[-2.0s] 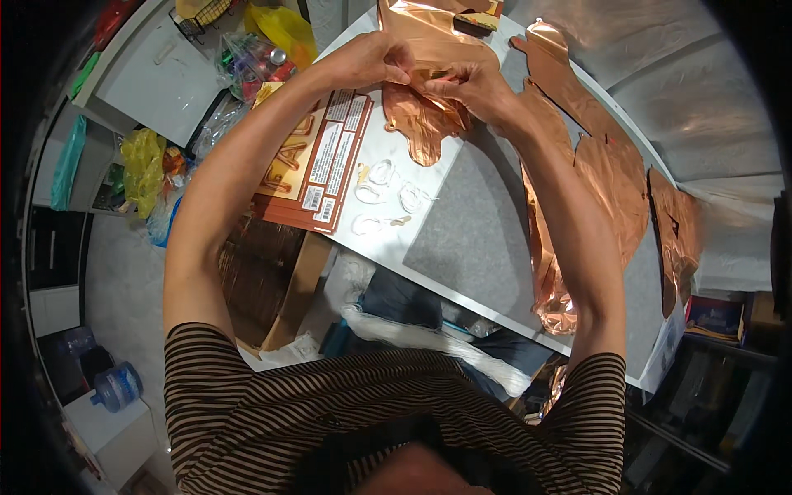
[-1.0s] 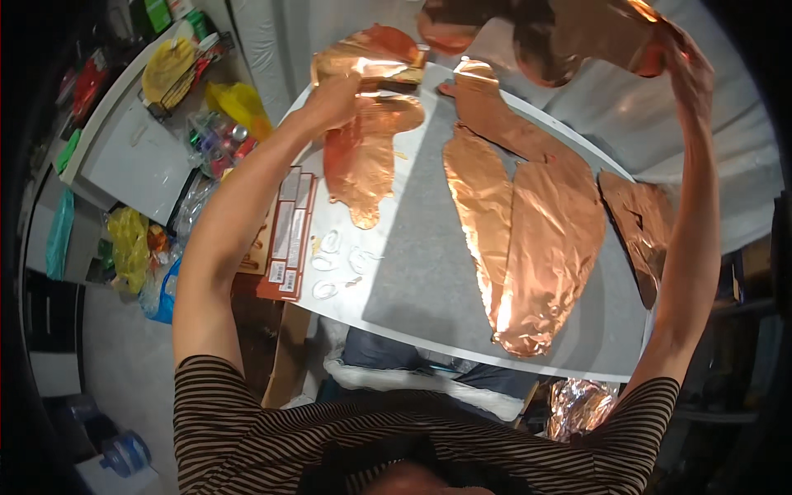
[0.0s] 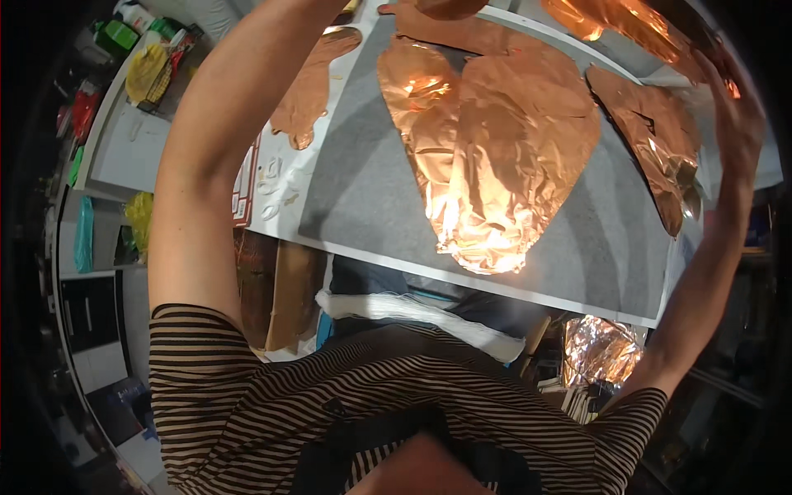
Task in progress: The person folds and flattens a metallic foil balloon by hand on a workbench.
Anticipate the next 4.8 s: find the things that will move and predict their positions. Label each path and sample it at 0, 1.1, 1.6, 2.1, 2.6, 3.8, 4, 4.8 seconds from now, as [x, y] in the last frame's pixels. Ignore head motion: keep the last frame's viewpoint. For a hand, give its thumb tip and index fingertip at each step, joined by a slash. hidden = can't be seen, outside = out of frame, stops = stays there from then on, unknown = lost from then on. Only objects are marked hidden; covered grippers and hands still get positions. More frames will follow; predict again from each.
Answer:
small copper foil letter balloon: [600, 17] [511, 164] [492, 185] [503, 161] [500, 150] [491, 182] [507, 183] [501, 172]
large wide copper foil balloon: [489, 148] [489, 148] [489, 148] [489, 148] [489, 148] [489, 148] [489, 148] [479, 131]
left hand: outside [490, 52]/[486, 30] [486, 62]/[483, 33] [490, 51]/[486, 26] [473, 47]/[476, 29] [473, 145]/[478, 98] [474, 146]/[481, 99] [415, 55]/[392, 43]

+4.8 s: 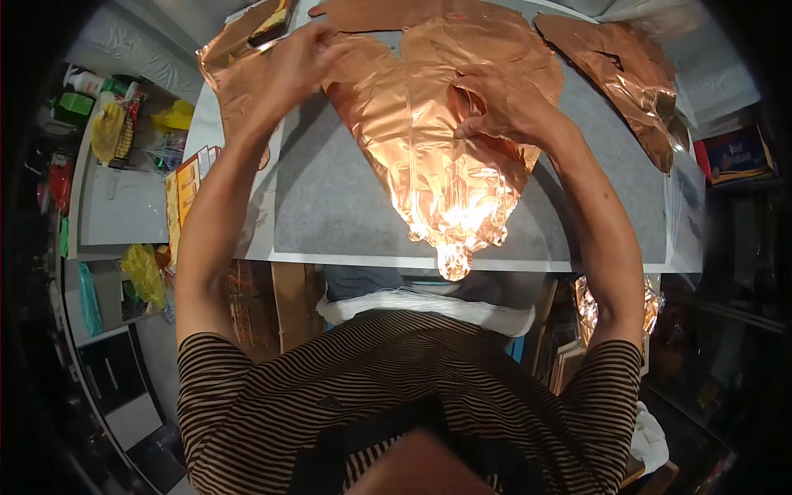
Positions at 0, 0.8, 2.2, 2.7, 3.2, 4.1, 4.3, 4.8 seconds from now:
small copper foil letter balloon: [452, 139] [466, 166] stops
large wide copper foil balloon: [436, 105] [446, 104] [474, 113] [471, 111] [470, 108] [462, 115] [471, 128] [472, 146]
left hand: [355, 47]/[331, 41] [339, 58]/[332, 60] [413, 131]/[420, 77] [424, 133]/[425, 74] [428, 142]/[436, 88] [428, 136]/[438, 89] [427, 158]/[448, 95] [377, 237]/[419, 214]
right hand: [463, 137]/[464, 81] [464, 134]/[464, 91] [460, 129]/[464, 88] [460, 130]/[465, 87] [463, 132]/[466, 89] [458, 111]/[462, 70] stops

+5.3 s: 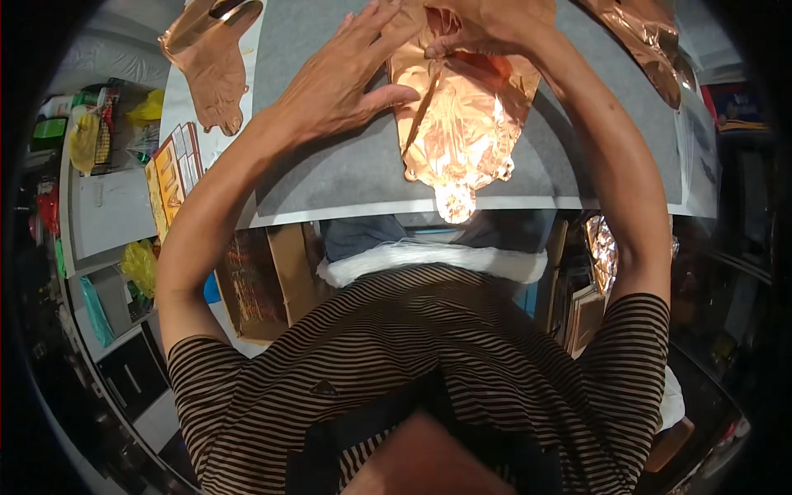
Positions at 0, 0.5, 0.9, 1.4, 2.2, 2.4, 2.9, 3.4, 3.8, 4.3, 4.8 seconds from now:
large wide copper foil balloon: [460, 56] [456, 45] [457, 55] [455, 56] [458, 58] [459, 59] [459, 61] [454, 48] [457, 42] stops
left hand: [416, 92]/[418, 29] [411, 92]/[416, 32] [406, 110]/[418, 36] [400, 121]/[414, 37] [402, 119]/[421, 43] [390, 173]/[420, 105] [367, 209]/[412, 161] [391, 78]/[389, 16] [424, 51]/outside [428, 93]/[408, 28] [431, 49]/outside
right hand: [436, 35]/outside [446, 39]/outside [472, 83]/[482, 40] [468, 73]/[476, 38] [439, 65]/[447, 30] [436, 64]/[451, 31] [434, 64]/[450, 31] [439, 64]/[440, 22] [439, 72]/[437, 26] [440, 68]/[441, 20] [438, 70]/[447, 29]

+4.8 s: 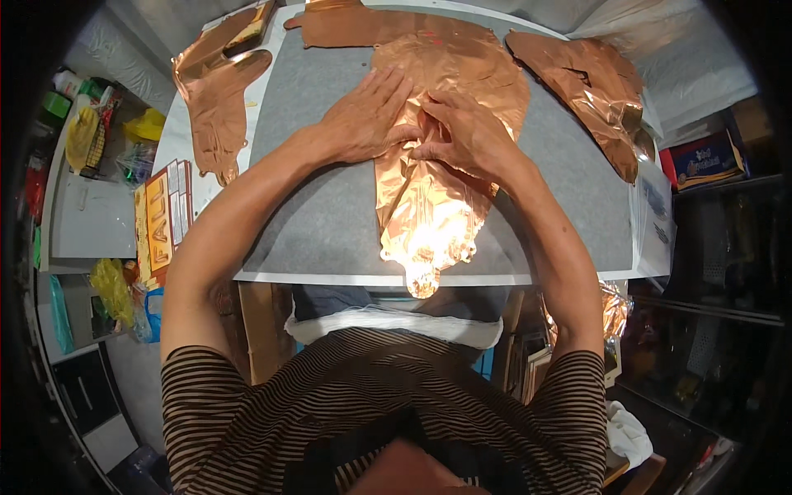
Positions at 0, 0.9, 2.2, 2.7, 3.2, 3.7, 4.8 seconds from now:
large wide copper foil balloon: [443, 130] [449, 131] [442, 124] [443, 135] [435, 145] [444, 134] [453, 132]
right hand: [418, 155]/[432, 117] [499, 64]/[506, 79] [437, 72]/[446, 73] [535, 141]/[533, 128] unknown

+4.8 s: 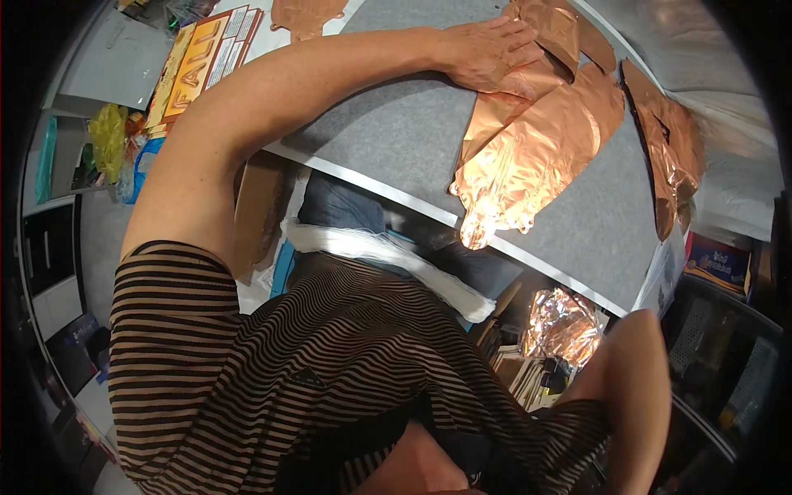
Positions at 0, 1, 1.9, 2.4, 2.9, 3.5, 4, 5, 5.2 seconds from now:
large wide copper foil balloon: [541, 106] [524, 107] [517, 101] [510, 100] stops
left hand: [519, 97]/[525, 44] [514, 90]/[525, 43] [519, 95]/[532, 45] [515, 95]/[535, 45] [516, 77]/[525, 44] [505, 108]/[537, 62] stops
right hand: outside [605, 95]/[607, 111] [580, 89]/[583, 71] [538, 74]/[552, 54] [527, 74]/[548, 54] [526, 72]/[549, 50] [576, 64]/[581, 49] [545, 72]/[559, 48] [536, 73]/[554, 45]

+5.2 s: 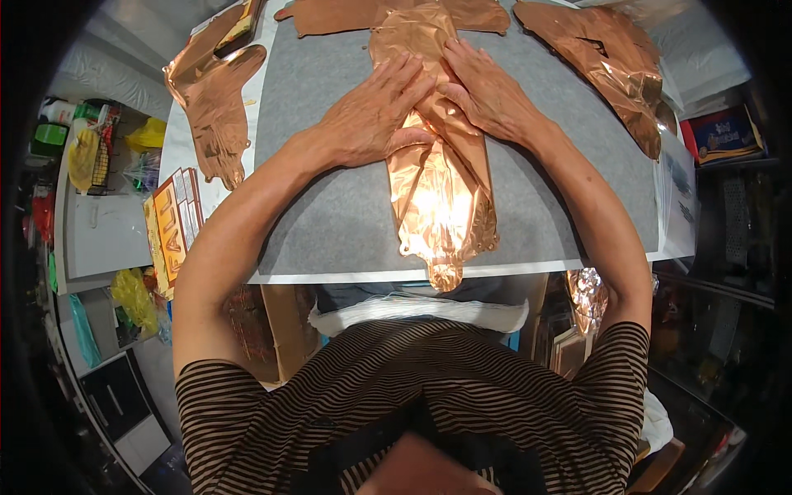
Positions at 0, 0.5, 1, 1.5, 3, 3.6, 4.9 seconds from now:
large wide copper foil balloon: [433, 124] [434, 125] [436, 132] [440, 137] [437, 140] [432, 126] [432, 123]
left hand: [431, 139]/[433, 76] [427, 139]/[431, 78] [434, 140]/[436, 78] [435, 138]/[440, 83] [424, 133]/[438, 88] [428, 136]/[446, 90] [389, 123]/[414, 98]
right hand: [443, 85]/[445, 44] [446, 70]/[451, 40] [488, 161]/[468, 122] [496, 227]/[479, 170] [521, 310]/[497, 247] [502, 135]/[466, 106] [463, 97]/[456, 62]

